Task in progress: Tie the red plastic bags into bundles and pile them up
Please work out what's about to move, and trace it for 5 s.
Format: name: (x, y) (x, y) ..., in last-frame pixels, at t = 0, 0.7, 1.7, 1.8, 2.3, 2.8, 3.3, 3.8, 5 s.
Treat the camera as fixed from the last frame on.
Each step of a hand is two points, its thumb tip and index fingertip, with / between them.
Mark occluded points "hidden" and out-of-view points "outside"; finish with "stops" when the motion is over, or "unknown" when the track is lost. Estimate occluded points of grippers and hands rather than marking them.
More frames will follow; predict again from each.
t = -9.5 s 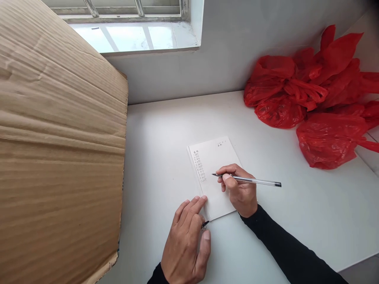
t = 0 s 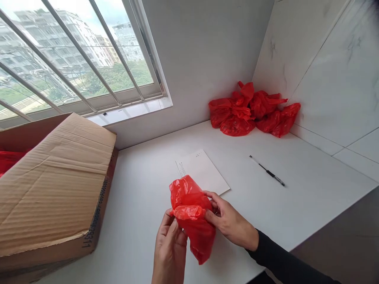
knotted red plastic bag with short tail: (192, 215) (183, 188) (191, 188) (192, 187) (182, 187) (174, 178) (176, 178) (181, 184) (177, 183)
left hand: (177, 217)/(177, 209) (176, 185)/(175, 175) (181, 187)/(184, 177) (187, 190)/(189, 179) (173, 184)/(179, 177) (180, 185)/(178, 181) (184, 188)/(179, 182) (180, 186)/(180, 181) (179, 188)/(177, 179)
right hand: (203, 208)/(199, 192) (190, 174)/(185, 175) (195, 177)/(195, 179) (198, 174)/(198, 175) (192, 183)/(192, 180) (197, 172)/(194, 169) (197, 173)/(193, 169) (195, 178)/(190, 176) (196, 176)/(192, 175)

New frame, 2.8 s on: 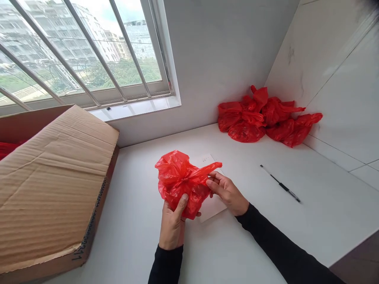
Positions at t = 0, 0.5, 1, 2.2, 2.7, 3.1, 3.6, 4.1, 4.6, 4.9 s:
knotted red plastic bag with short tail: (182, 185) (184, 185) (189, 193) (185, 191) (186, 187) (185, 187) (188, 191) (191, 193) (181, 191) (190, 187)
left hand: (189, 194)/(185, 188) (193, 198)/(186, 190) (189, 195)/(188, 189) (188, 198)/(184, 186) (196, 203)/(188, 182) (190, 196)/(184, 184) (194, 200)/(186, 188) (196, 199)/(193, 189) (183, 193)/(183, 187) (198, 209)/(192, 186)
right hand: (208, 181)/(203, 176) (208, 181)/(202, 175) (206, 187)/(199, 184) (206, 184)/(201, 183) (208, 183)/(203, 180) (205, 189)/(201, 180) (204, 189)/(198, 190) (205, 187)/(199, 189) (202, 195)/(197, 185) (210, 181)/(206, 176)

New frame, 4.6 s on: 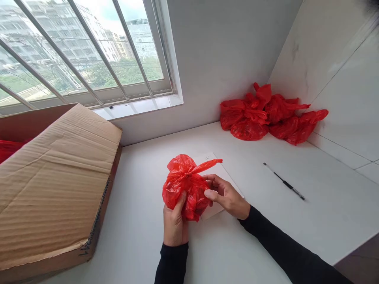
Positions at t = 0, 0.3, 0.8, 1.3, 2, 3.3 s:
knotted red plastic bag with short tail: (185, 188) (193, 184) (193, 184) (191, 186) (192, 183) (162, 185)
left hand: (187, 190)/(187, 184) (202, 205)/(195, 183) (194, 194)/(195, 185) (192, 192)/(190, 183) (202, 201)/(195, 182) (172, 187)/(156, 179)
right hand: (206, 192)/(201, 181) (213, 178)/(209, 173) (211, 183)/(208, 176) (210, 185)/(210, 183) (211, 184)/(207, 174) (215, 179)/(212, 176)

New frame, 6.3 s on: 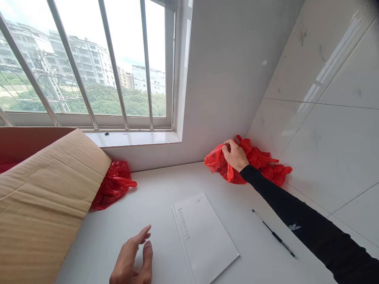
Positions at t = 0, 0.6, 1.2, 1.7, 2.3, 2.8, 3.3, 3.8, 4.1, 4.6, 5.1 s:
knotted red plastic bag with long loop handles: (218, 160) (165, 248) (184, 251) (190, 269) outside outside (180, 272) (193, 274) (188, 271) (185, 271) (184, 268)
left hand: (151, 245)/(149, 229) (157, 252)/(164, 237) (166, 247)/(176, 232) (179, 255)/(187, 252) (186, 261)/(194, 263) (195, 271)/(198, 259) (171, 250)/(175, 255) (201, 276)/(196, 254) (190, 261)/(188, 256) (179, 255)/(182, 254) (183, 257)/(184, 250)
right hand: (225, 147)/(223, 146) (197, 222)/(190, 221) (205, 234)/(195, 240) (205, 243)/(200, 247) (203, 239)/(196, 242) (205, 234)/(204, 246) (198, 259)/(189, 236) (199, 255)/(198, 244) (201, 249)/(200, 248) (200, 251)/(195, 241) (204, 241)/(197, 237)

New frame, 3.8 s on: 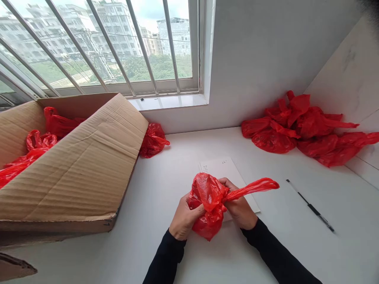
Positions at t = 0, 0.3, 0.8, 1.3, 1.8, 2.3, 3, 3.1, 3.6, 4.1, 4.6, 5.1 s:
knotted red plastic bag with long loop handles: (207, 205) (203, 203) (201, 202) (200, 200) (199, 200) (210, 195) (207, 192) (204, 191) (206, 193) (203, 190) (205, 189) (204, 194)
left hand: (213, 208)/(211, 195) (205, 197)/(205, 194) (197, 192)/(201, 192) (200, 193)/(202, 190) (200, 193)/(201, 198) (202, 198)/(205, 187) (198, 191)/(200, 186) (196, 190)/(198, 185) (201, 194)/(201, 182) (194, 189)/(195, 180) (207, 197)/(201, 181) (198, 189)/(199, 184)
right hand: (213, 195)/(214, 189) (215, 192)/(215, 191) (214, 193)/(211, 186) (218, 187)/(213, 184) (209, 200)/(208, 190) (222, 186)/(220, 187) (220, 186)/(217, 194) (219, 186)/(213, 184) (218, 187)/(211, 187) (224, 183)/(208, 184) (214, 192)/(209, 188) (215, 190)/(210, 186)

